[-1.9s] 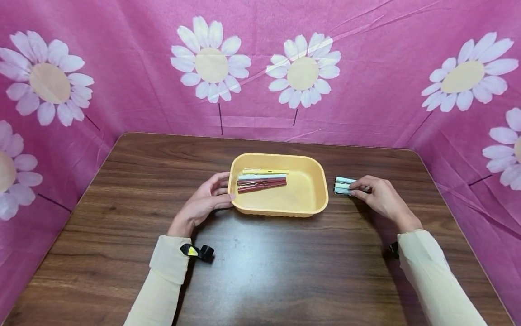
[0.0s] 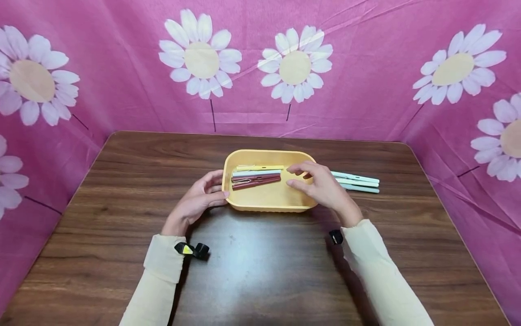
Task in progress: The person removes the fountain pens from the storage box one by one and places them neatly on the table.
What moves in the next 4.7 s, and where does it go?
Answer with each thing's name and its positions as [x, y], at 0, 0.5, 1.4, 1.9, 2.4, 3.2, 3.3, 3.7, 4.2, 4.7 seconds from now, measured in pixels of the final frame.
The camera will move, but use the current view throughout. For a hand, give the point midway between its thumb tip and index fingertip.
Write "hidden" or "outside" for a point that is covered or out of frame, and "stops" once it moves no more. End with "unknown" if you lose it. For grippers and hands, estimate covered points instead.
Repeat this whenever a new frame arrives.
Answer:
dark red fountain pen: [256, 184] [256, 184] [256, 184] [256, 183] [255, 185] [255, 188] [255, 188] [255, 186] [260, 177] [271, 170]
right hand: [293, 177] [275, 184] [255, 182] [254, 186] [254, 187] [255, 191] [255, 190] [255, 189] [263, 179] [276, 173]

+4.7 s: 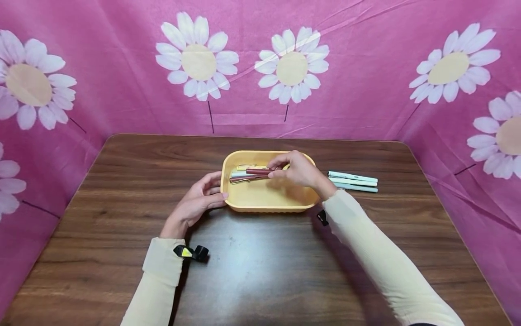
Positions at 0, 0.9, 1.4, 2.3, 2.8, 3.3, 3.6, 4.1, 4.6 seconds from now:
dark red fountain pen: [269, 171] [301, 169] [318, 174] [335, 180] [346, 183] [349, 191] [351, 195] stops
right hand: [274, 173] [306, 170] [323, 175] [338, 182] [350, 185] [354, 192] [354, 195] [355, 195] [358, 192]

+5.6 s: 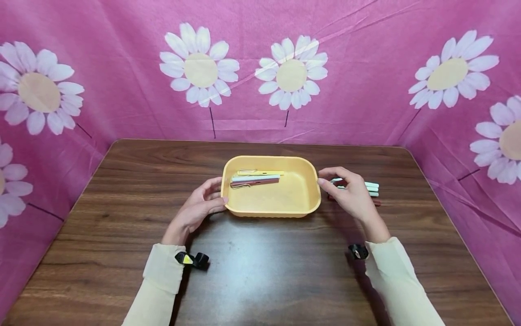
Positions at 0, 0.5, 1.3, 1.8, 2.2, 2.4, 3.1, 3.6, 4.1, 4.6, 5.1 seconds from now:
right hand: [326, 177] [302, 175] [287, 175] [279, 177] [273, 179] [267, 183] [255, 185] [253, 192] [257, 195] [255, 189] [256, 186]

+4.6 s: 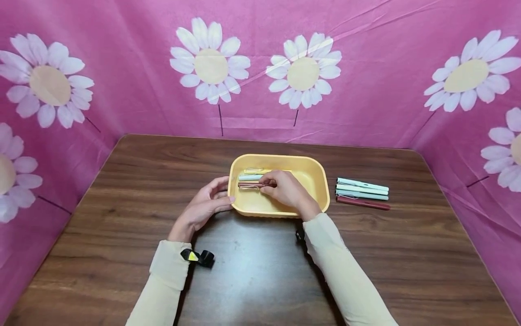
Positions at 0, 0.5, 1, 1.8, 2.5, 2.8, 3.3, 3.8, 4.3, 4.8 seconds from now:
dark red fountain pen: [260, 186] [259, 182] [269, 177] [290, 175] [310, 174] [317, 174] [324, 175] [332, 176] [343, 176] [358, 176]
right hand: [263, 189] [264, 186] [274, 181] [295, 179] [315, 177] [322, 177] [331, 179] [338, 179] [349, 178] [365, 177]

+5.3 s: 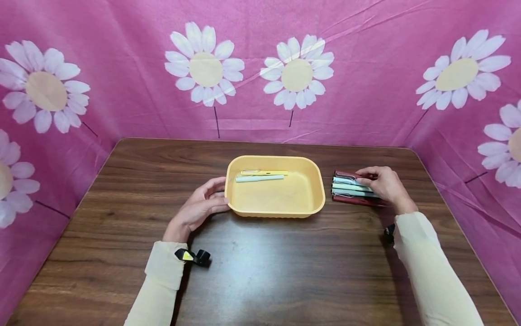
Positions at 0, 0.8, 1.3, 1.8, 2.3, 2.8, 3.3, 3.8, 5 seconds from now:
right hand: [364, 177] [363, 177] [364, 177] [366, 173] [361, 167] [347, 165] [320, 161] [304, 165] [282, 179]

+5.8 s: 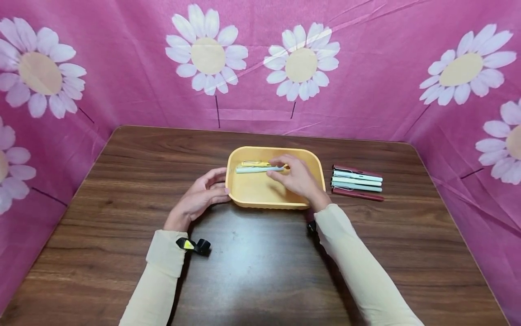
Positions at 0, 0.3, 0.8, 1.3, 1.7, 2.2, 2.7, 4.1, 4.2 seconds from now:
pale mint fountain pen: [260, 169] [260, 169] [260, 174] [264, 178] [263, 178] [267, 174] [279, 169] [299, 167] [300, 167]
right hand: [273, 169] [266, 173] [263, 175] [264, 180] [264, 180] [270, 176] [284, 170] [303, 168] [306, 168]

